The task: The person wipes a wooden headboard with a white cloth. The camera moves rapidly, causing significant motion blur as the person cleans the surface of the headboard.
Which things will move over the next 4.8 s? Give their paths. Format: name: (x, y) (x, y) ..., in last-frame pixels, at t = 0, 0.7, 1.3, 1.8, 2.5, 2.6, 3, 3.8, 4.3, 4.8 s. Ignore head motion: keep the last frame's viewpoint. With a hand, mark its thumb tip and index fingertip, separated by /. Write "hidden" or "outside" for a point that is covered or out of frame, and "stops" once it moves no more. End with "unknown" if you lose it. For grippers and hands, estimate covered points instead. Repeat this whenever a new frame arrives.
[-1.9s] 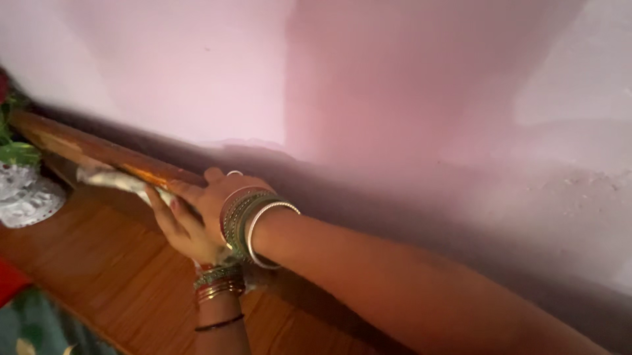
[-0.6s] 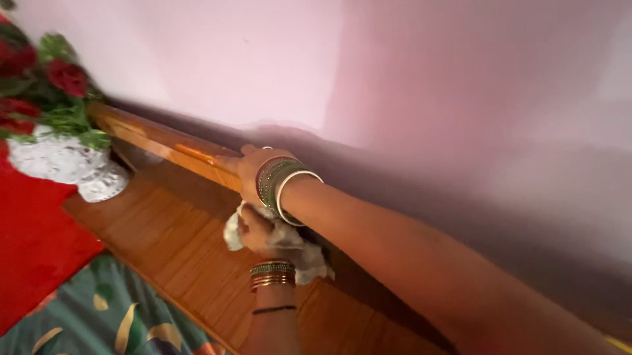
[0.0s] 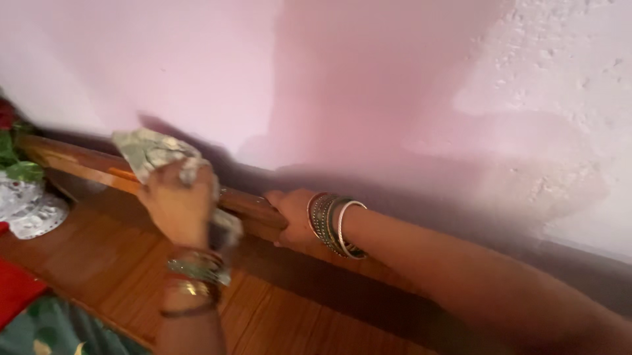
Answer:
white cleaning cloth: (173, 163) (241, 198) (226, 250) (296, 330) (319, 319) (321, 301) (272, 249) (268, 249) (279, 272) (291, 249)
left hand: (205, 167)/(181, 162) (241, 194)/(220, 183) (236, 239)/(234, 230) (274, 349)/(253, 332) (272, 338)/(238, 327) (276, 337)/(242, 328) (275, 328)/(239, 322) (277, 340)/(241, 332) (277, 335)/(240, 327) (254, 325)/(233, 306)
right hand: (277, 246)/(269, 199) (301, 272)/(242, 191) (278, 322)/(255, 260) outside/(274, 325) (293, 350)/(267, 337) (306, 334)/(279, 318) (270, 263)/(262, 249) (272, 261)/(259, 248) (281, 298)/(275, 285) (290, 271)/(281, 258)

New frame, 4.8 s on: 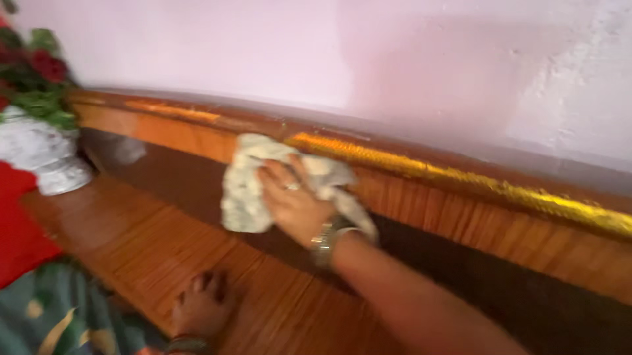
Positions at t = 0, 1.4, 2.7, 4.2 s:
white cleaning cloth: (281, 185) (320, 278) (317, 159) (328, 134)
left hand: (237, 294)/(220, 273) (274, 316)/(248, 285) (311, 313)/(265, 285) (316, 129)/(303, 100)
right hand: (277, 210)/(270, 194) (313, 301)/(313, 294) (310, 184)/(304, 169) (304, 138)/(307, 103)

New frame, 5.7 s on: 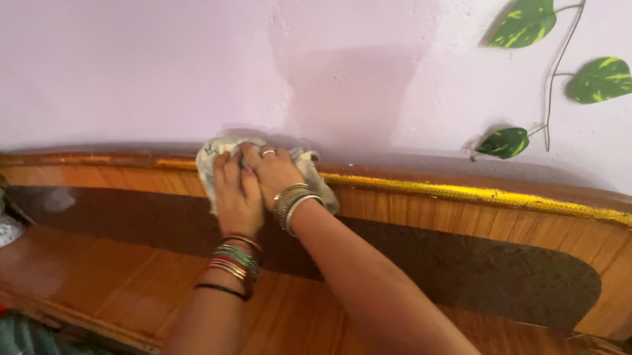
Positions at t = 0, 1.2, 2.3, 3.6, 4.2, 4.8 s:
white cleaning cloth: (255, 173) (168, 192) (293, 216) (155, 281) (182, 276) (268, 298)
left hand: (248, 170)/(238, 150) (153, 186)/(137, 192) (325, 205)/(268, 196) (169, 259)/(142, 259) (207, 259)/(177, 255) (298, 281)/(275, 267)
right hand: (247, 171)/(244, 148) (171, 224)/(167, 208) (294, 226)/(293, 204) (133, 294)/(137, 272) (198, 246)/(175, 257) (297, 269)/(266, 273)

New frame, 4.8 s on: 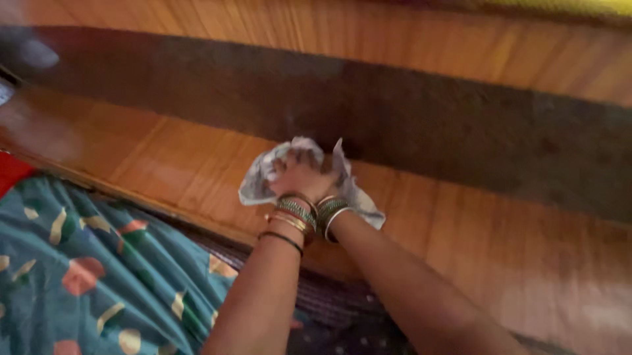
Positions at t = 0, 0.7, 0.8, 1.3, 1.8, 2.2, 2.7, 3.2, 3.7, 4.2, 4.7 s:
white cleaning cloth: (301, 179) (233, 193) (207, 181) (125, 156) (131, 141) (204, 169) (216, 176) (216, 168) (126, 128) (73, 120) (57, 121)
left hand: (341, 165)/(310, 146) (259, 175)/(221, 164) (229, 165)/(198, 159) (142, 140)/(119, 135) (145, 126)/(127, 116) (224, 161)/(205, 146) (227, 166)/(214, 149) (166, 169)/(132, 169) (86, 138)/(53, 148) (74, 142)/(51, 152) (74, 137)/(51, 146)
right hand: (334, 149)/(297, 152) (224, 221)/(211, 200) (200, 209)/(186, 190) (120, 168)/(111, 154) (128, 148)/(124, 133) (201, 176)/(200, 157) (207, 204)/(208, 176) (205, 184)/(201, 167) (110, 148)/(108, 143) (59, 140)/(47, 124) (46, 136)/(36, 133)

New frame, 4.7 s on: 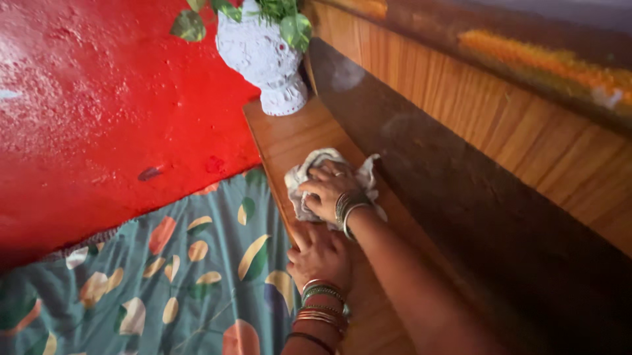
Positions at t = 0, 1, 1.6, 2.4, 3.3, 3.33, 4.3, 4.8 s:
white cleaning cloth: (328, 185) (279, 146) (329, 156) (313, 161) (333, 31) (346, 17) (353, 63) (352, 96)
left hand: (339, 234)/(308, 221) (324, 208)/(284, 188) (327, 201)/(286, 187) (326, 190)/(287, 179) (327, 192)/(289, 181) (326, 191)/(290, 180) (345, 199)/(311, 173) (343, 200)/(306, 173)
right hand: (309, 200)/(302, 187) (259, 157)/(261, 139) (308, 171)/(314, 146) (296, 180)/(295, 158) (317, 67)/(307, 51) (324, 59)/(313, 40) (335, 84)/(338, 57) (336, 89)/(343, 93)

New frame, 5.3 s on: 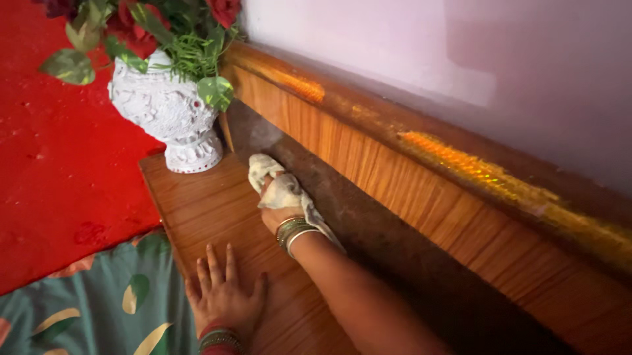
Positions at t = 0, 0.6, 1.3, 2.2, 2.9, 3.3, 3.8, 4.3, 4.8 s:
white cleaning cloth: (282, 192) (243, 246) (260, 283) outside (331, 314) outside outside outside outside
left hand: (265, 275)/(226, 244) (250, 262)/(212, 238) (262, 306)/(233, 280) outside (354, 337)/(325, 299) outside outside outside outside
right hand: (261, 191)/(271, 177) (225, 269)/(218, 241) (242, 306)/(235, 274) outside (316, 330)/(311, 292) outside/(357, 349) outside outside outside

